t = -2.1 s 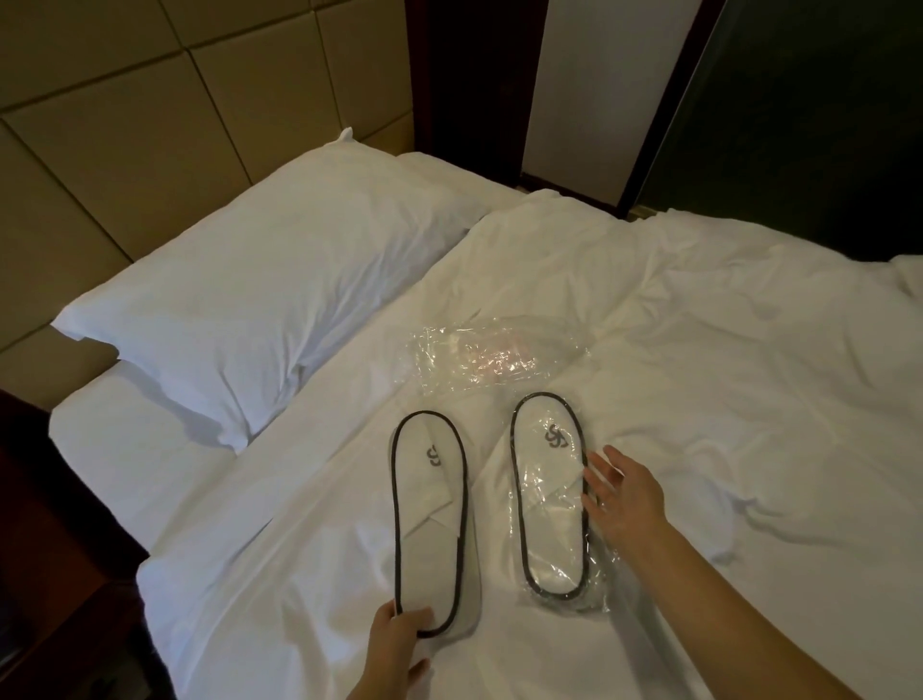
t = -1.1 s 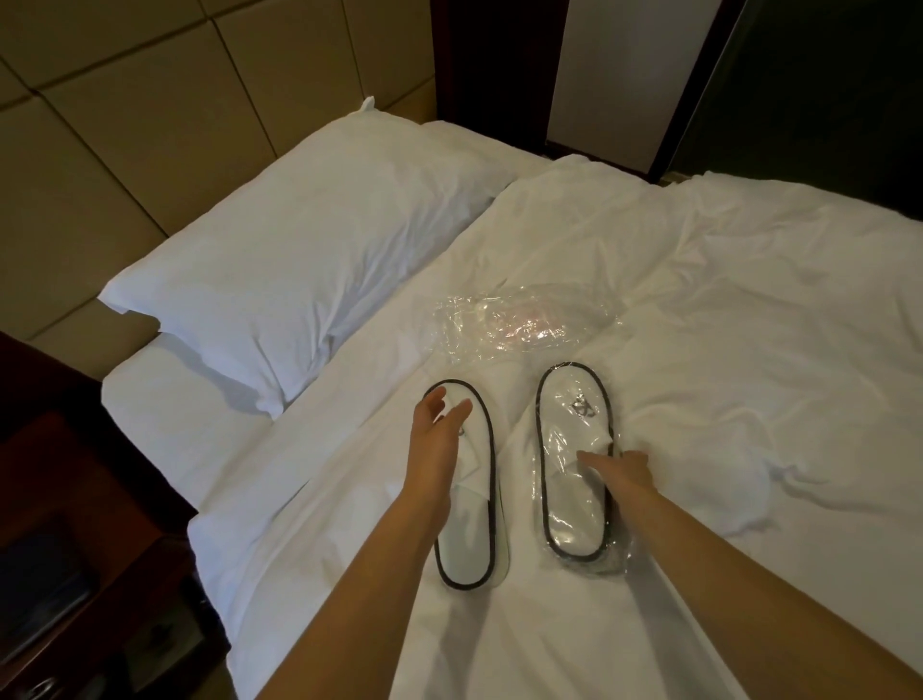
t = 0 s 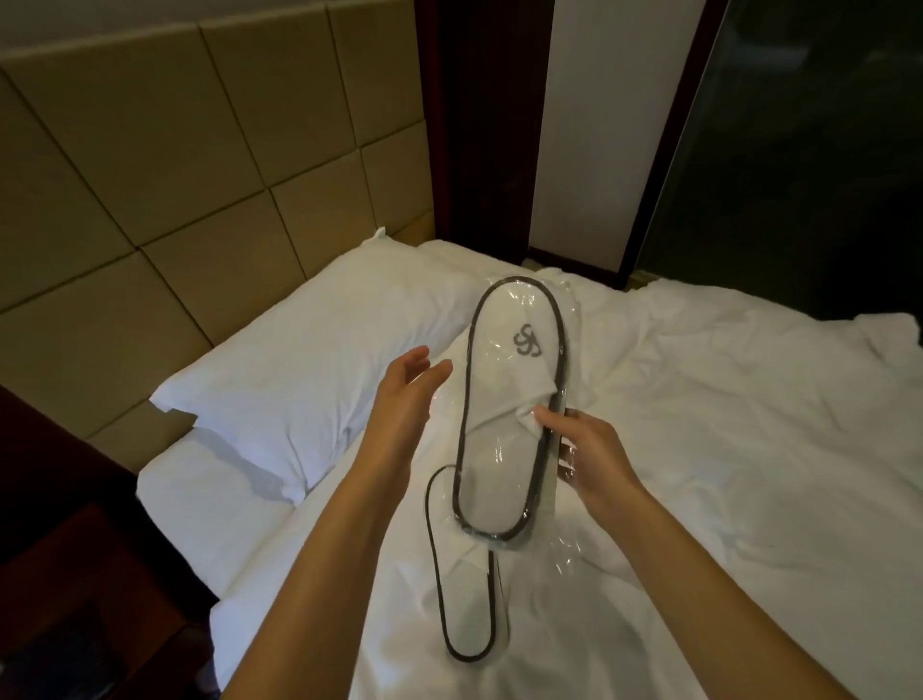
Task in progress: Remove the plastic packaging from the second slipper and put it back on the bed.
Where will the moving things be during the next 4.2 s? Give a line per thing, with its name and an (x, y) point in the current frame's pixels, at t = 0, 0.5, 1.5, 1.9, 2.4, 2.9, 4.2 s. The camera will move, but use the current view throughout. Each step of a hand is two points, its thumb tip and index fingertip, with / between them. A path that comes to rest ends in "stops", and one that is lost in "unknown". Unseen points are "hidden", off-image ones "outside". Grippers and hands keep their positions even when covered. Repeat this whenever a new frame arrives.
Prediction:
white slipper with dark trim: (509, 407) (487, 355) (550, 97) (519, 104) (543, 85) (646, 186) (615, 315)
clear plastic slipper bag: (515, 407) (487, 346) (573, 71) (534, 81) (557, 76) (658, 183) (641, 328)
left hand: (446, 359)/(427, 341) (477, 301)/(460, 284) (585, 225)/(544, 62) (528, 175)/(488, 29) (357, 190)/(375, 146) (402, 268)/(444, 264) (505, 376)/(508, 346)
right hand: (533, 411)/(528, 414) (531, 358)/(508, 344) (511, 148)/(536, 67) (525, 96)/(513, 66) (601, 5)/(568, 6) (711, 112)/(659, 102) (658, 259)/(624, 273)

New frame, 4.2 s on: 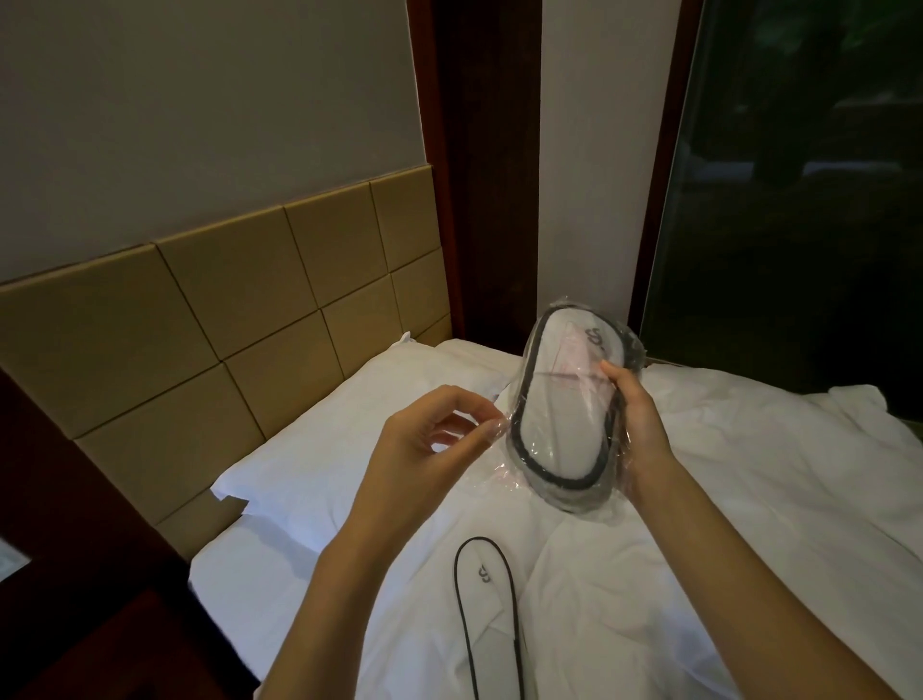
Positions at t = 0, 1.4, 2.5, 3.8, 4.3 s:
white slipper with dark trim: (571, 395) (550, 388) (535, 387) (524, 386) (524, 388)
clear plastic slipper bag: (568, 401) (545, 395) (523, 398) (512, 391) (511, 393)
left hand: (500, 427)/(502, 413) (457, 425)/(476, 431) (437, 419)/(459, 424) (472, 427)/(475, 408) (456, 432)/(477, 430)
right hand: (597, 360)/(582, 368) (578, 368)/(559, 377) (561, 369)/(553, 384) (554, 377)/(540, 401) (550, 379)/(543, 403)

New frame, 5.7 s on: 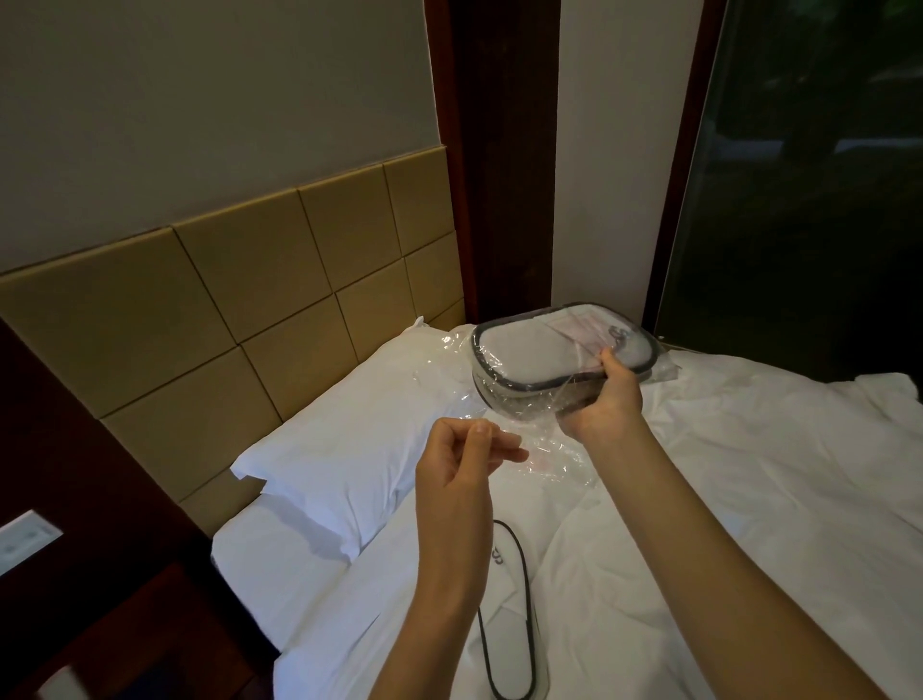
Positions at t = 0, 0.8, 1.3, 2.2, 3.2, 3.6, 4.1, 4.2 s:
white slipper with dark trim: (560, 351) (589, 326) (585, 324) (534, 356) (489, 405) (467, 394) (440, 358) (446, 352)
clear plastic slipper bag: (554, 361) (584, 335) (581, 334) (538, 357) (571, 393) (607, 388) (668, 414) (670, 424)
left hand: (479, 422)/(501, 433) (424, 424)/(439, 393) (459, 440)/(459, 394) (498, 456)/(501, 449) (423, 416)/(419, 403) (376, 406)/(370, 380) (340, 396)/(331, 371) (357, 392)/(362, 370)
right hand: (594, 341)/(586, 351) (624, 307)/(628, 315) (624, 303)/(617, 302) (574, 325)/(553, 318) (602, 370)/(583, 372) (631, 408)/(609, 395) (685, 436)/(664, 434) (687, 443)/(666, 440)

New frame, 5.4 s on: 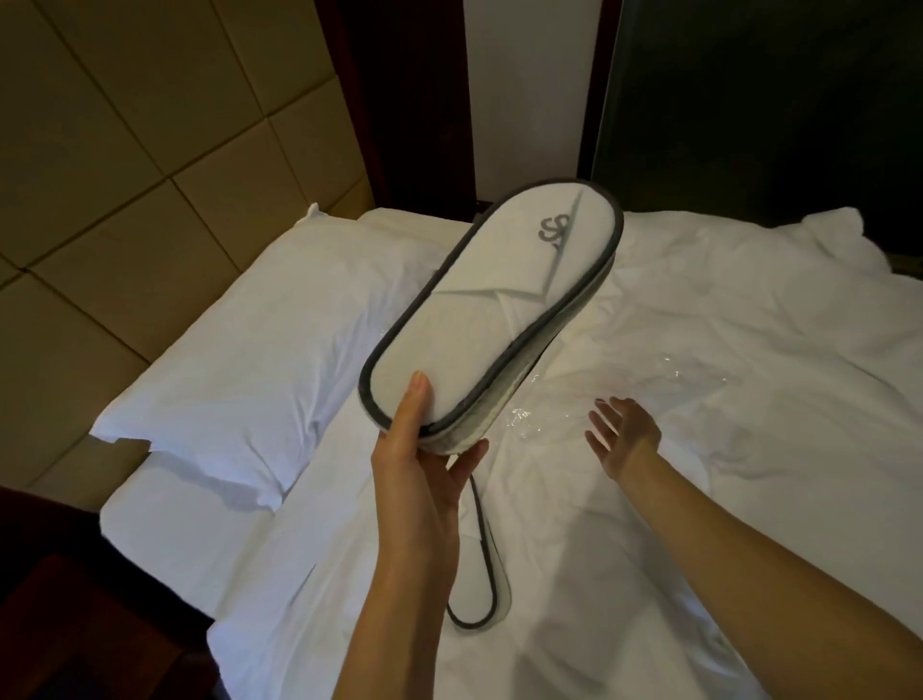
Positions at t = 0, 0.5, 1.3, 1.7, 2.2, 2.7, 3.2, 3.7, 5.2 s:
white slipper with dark trim: (495, 310) (512, 325) (535, 361) (517, 350) (493, 428) (505, 496) (509, 544) (511, 544) (510, 469)
clear plastic slipper bag: (620, 393) (624, 403) (624, 403) (624, 403) (624, 403) (624, 403) (624, 403) (624, 403) (616, 317)
left hand: (433, 379)/(447, 368) (458, 374)/(474, 365) (487, 410)/(491, 394) (482, 408)/(465, 388) (406, 389)/(408, 380) (453, 422)/(457, 420) (462, 444)/(466, 441) (445, 441)/(449, 438) (462, 319)/(466, 316)
right hand: (619, 406)/(606, 396) (613, 422)/(601, 418) (612, 326)/(563, 327) (521, 345)/(531, 323) (507, 423)/(521, 384) (528, 488)/(539, 447) (532, 539)/(534, 497) (540, 534)/(549, 498) (608, 351)/(610, 346)

